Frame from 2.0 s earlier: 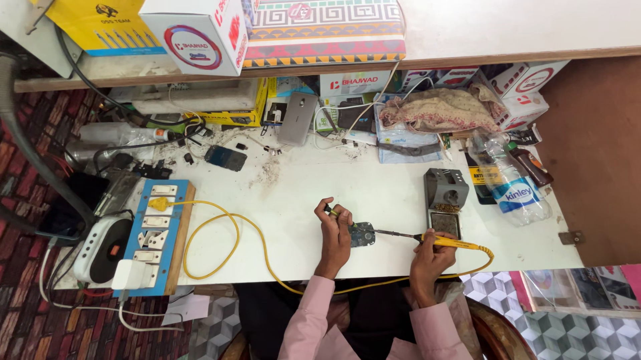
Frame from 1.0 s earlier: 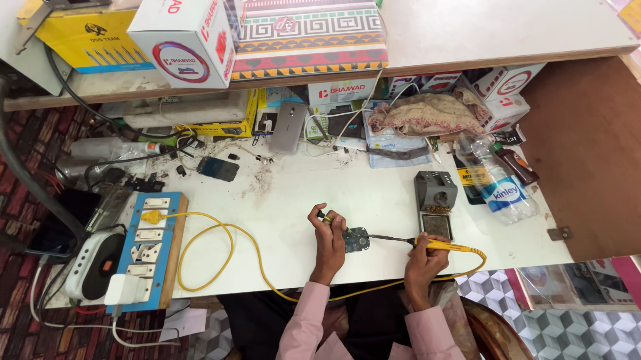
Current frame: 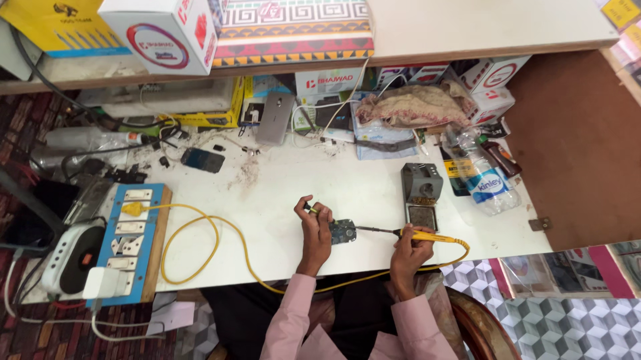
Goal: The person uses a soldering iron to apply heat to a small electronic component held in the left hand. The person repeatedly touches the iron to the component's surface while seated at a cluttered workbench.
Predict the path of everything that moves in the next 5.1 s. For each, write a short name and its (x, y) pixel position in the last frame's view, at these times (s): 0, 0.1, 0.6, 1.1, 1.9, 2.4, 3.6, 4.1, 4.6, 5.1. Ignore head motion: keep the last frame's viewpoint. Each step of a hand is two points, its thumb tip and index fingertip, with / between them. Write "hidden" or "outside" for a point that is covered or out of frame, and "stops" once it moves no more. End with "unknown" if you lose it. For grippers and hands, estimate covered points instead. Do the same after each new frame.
yellow soldering iron: (417, 235) (418, 236) (420, 238) (419, 238) (433, 238) (428, 240) stops
small green and black screwdriver: (314, 210) (315, 211) (316, 215) (316, 217) (319, 221) (321, 222) stops
left hand: (324, 208)/(316, 199) (324, 208)/(316, 198) (326, 211)/(317, 201) (325, 213)/(317, 203) (327, 220)/(320, 210) (328, 218)/(321, 207) (330, 223)/(319, 208) (330, 228)/(320, 208) (331, 223)/(322, 208) (333, 219)/(324, 209)
right hand: (409, 224)/(411, 230) (410, 224)/(411, 229) (412, 227)/(414, 232) (412, 227)/(412, 232) (429, 229)/(433, 237) (422, 229)/(427, 236) stops

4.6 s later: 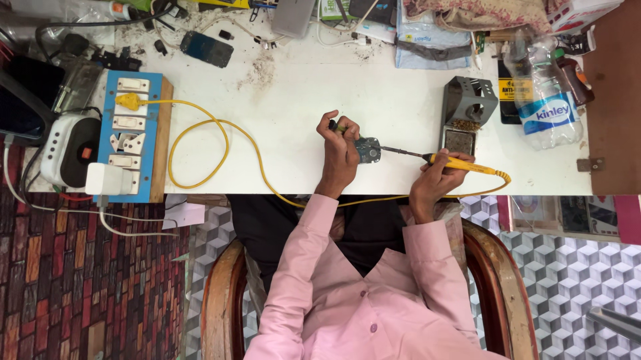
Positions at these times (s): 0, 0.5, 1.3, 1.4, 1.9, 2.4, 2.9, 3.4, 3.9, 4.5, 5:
left hand: (347, 131)/(340, 113) (352, 127)/(343, 114) (353, 128)/(345, 117) (355, 125)/(347, 117) (352, 126)/(347, 119) (350, 125)/(344, 115) (351, 125)/(343, 113) (353, 124)/(337, 102) (348, 123)/(332, 104) (340, 119)/(328, 107) (339, 121)/(327, 108)

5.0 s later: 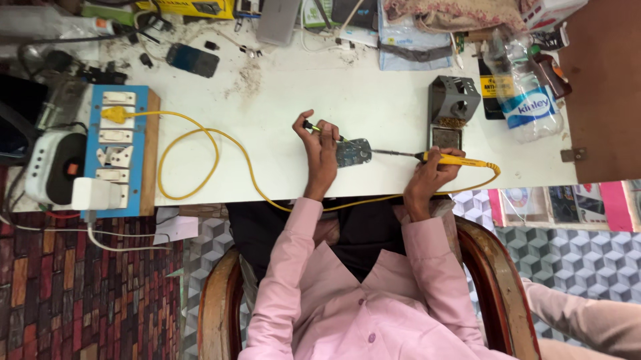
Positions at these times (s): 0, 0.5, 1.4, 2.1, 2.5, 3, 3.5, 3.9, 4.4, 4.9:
small green and black screwdriver: (322, 131) (328, 130) (330, 131) stops
left hand: (328, 123)/(316, 111) (336, 122)/(326, 111) (339, 129)/(331, 124) (341, 126)/(332, 123) (343, 130)/(333, 124) (343, 128)/(333, 124) (343, 127)/(332, 126) (343, 126)/(331, 125) (342, 126)/(331, 128) (344, 127)/(333, 131)

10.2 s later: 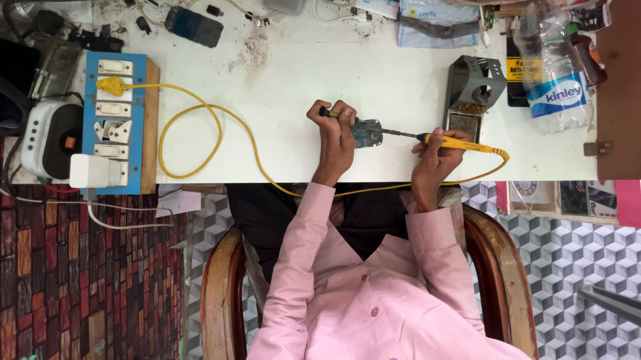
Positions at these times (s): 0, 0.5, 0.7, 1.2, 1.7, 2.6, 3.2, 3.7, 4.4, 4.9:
left hand: (347, 108)/(335, 108) (347, 105)/(336, 104) (346, 105)/(334, 104) (346, 105)/(335, 104) (347, 107)/(335, 105) (345, 106)/(333, 104) (344, 108)/(334, 106) (326, 105)/(314, 106) (330, 102)/(321, 101) (325, 104)/(322, 99)

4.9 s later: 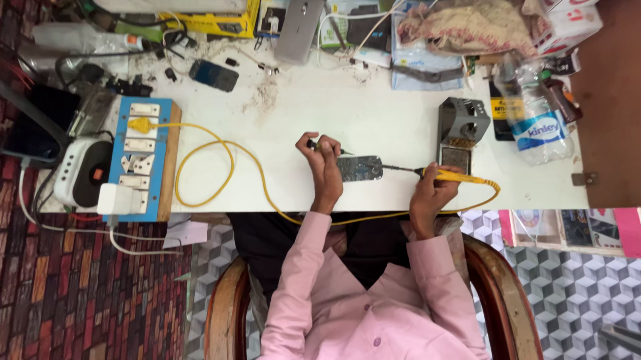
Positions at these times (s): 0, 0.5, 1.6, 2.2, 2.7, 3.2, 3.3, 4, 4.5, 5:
small green and black screwdriver: (324, 148) (325, 148) (320, 152) (315, 153) (334, 152) (339, 144) (336, 145) (333, 144) (337, 145) (338, 146)
left hand: (324, 140)/(322, 135) (330, 141)/(328, 135) (325, 145)/(321, 142) (320, 145)/(316, 141) (342, 147)/(337, 140) (336, 133)/(333, 126) (334, 132)/(330, 126) (335, 135)/(330, 128) (343, 140)/(339, 134) (344, 141)/(338, 136)

